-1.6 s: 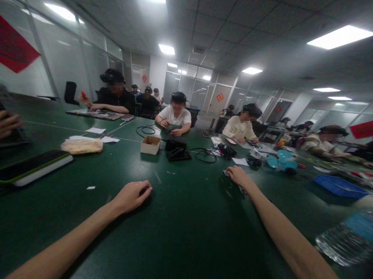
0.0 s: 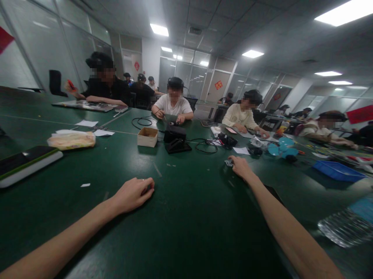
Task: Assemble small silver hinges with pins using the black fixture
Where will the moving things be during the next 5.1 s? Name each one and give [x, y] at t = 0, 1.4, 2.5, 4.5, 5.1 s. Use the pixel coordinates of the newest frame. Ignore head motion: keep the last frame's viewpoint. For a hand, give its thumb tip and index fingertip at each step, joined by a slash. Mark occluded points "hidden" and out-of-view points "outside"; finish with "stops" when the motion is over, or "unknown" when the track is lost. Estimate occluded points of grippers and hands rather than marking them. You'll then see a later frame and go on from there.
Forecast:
right hand: [235, 164]/[228, 160] [234, 163]/[229, 158] [234, 162]/[242, 163] unknown

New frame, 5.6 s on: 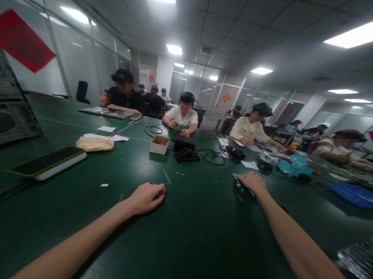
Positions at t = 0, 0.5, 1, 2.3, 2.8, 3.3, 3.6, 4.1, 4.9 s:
right hand: [238, 175]/[249, 175] [240, 175]/[253, 176] [246, 185]/[251, 186] [247, 184]/[253, 185] [251, 185]/[257, 183] [254, 186]/[254, 181] [254, 186]/[255, 181] [248, 186]/[252, 185] [247, 186]/[251, 190]

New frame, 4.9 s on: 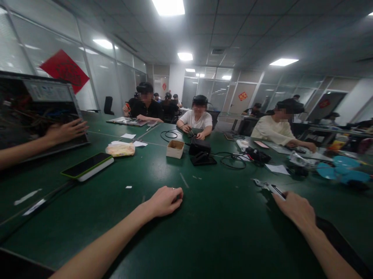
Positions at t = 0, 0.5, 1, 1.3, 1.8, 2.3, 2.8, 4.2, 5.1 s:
black and white oblong fixture: [279, 194] [278, 191] [284, 189] [283, 190] [283, 191] [259, 186] [209, 205] [193, 226] [191, 225]
left hand: [180, 201]/[181, 201] [181, 199]/[181, 199] [181, 200]/[181, 199] [182, 200]/[181, 199] [182, 199]/[182, 199] [181, 199]/[181, 199] [188, 206]/[185, 200] [186, 201]/[187, 202] [186, 201]/[188, 202]
right hand: [275, 193]/[280, 198] [277, 191]/[282, 196] [286, 189]/[287, 196] [288, 191]/[286, 195] [285, 190]/[288, 197] [258, 187]/[261, 184] [211, 209]/[208, 202] [201, 237]/[194, 221] [268, 177]/[282, 181]

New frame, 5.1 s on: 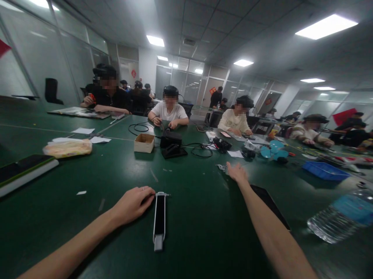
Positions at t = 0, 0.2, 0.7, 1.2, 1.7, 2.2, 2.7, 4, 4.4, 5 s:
bunch of silver hinges and small fasteners: [223, 168] [222, 167] [205, 175] [183, 206] [186, 199] stops
left hand: [153, 197]/[156, 198] [156, 196]/[158, 198] [157, 196]/[159, 197] [153, 199]/[156, 199] [153, 199]/[156, 199] [152, 200]/[155, 200] [154, 199]/[155, 199] [153, 199]/[155, 200] [155, 197]/[156, 194] [164, 209]/[166, 208]
right hand: [228, 162]/[238, 164] [221, 161]/[228, 161] [200, 176]/[199, 168] [183, 189]/[181, 175] [195, 171]/[192, 168] [195, 182]/[192, 184] [193, 186]/[191, 187] [192, 189]/[191, 191] [185, 191]/[183, 192] [170, 207]/[167, 211]

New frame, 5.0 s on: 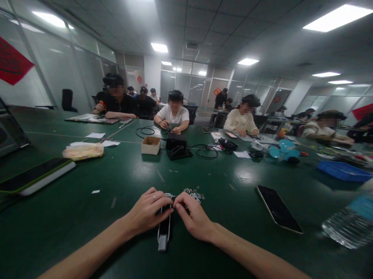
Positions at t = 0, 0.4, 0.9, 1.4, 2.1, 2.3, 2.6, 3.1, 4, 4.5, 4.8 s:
left hand: [171, 207]/[172, 206] [171, 207]/[172, 207] [165, 200]/[169, 199] [166, 200]/[170, 201] [174, 211]/[178, 205] [174, 211]/[178, 204] [174, 210]/[177, 204] [174, 212]/[175, 205] [174, 209]/[173, 208] [161, 196]/[159, 196] [160, 198]/[159, 198]
right hand: [177, 205]/[174, 209] [176, 205]/[175, 210] [240, 156]/[235, 159] [185, 188]/[183, 194] [177, 204]/[176, 210] [177, 206]/[176, 211] [177, 207]/[176, 212] [174, 207]/[173, 213] [173, 206]/[173, 213] [175, 203]/[177, 210] [179, 199]/[180, 207]

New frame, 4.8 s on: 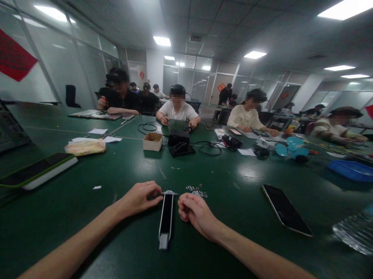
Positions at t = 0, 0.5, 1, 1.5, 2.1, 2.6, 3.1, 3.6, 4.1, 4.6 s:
right hand: [181, 198]/[182, 205] [187, 196]/[183, 200] [180, 197]/[179, 197] [179, 195]/[179, 195] [179, 194]/[179, 195] [179, 195]/[178, 195] [195, 179]/[192, 180] [202, 187]/[196, 186] [199, 185]/[198, 187] [195, 183]/[192, 184]

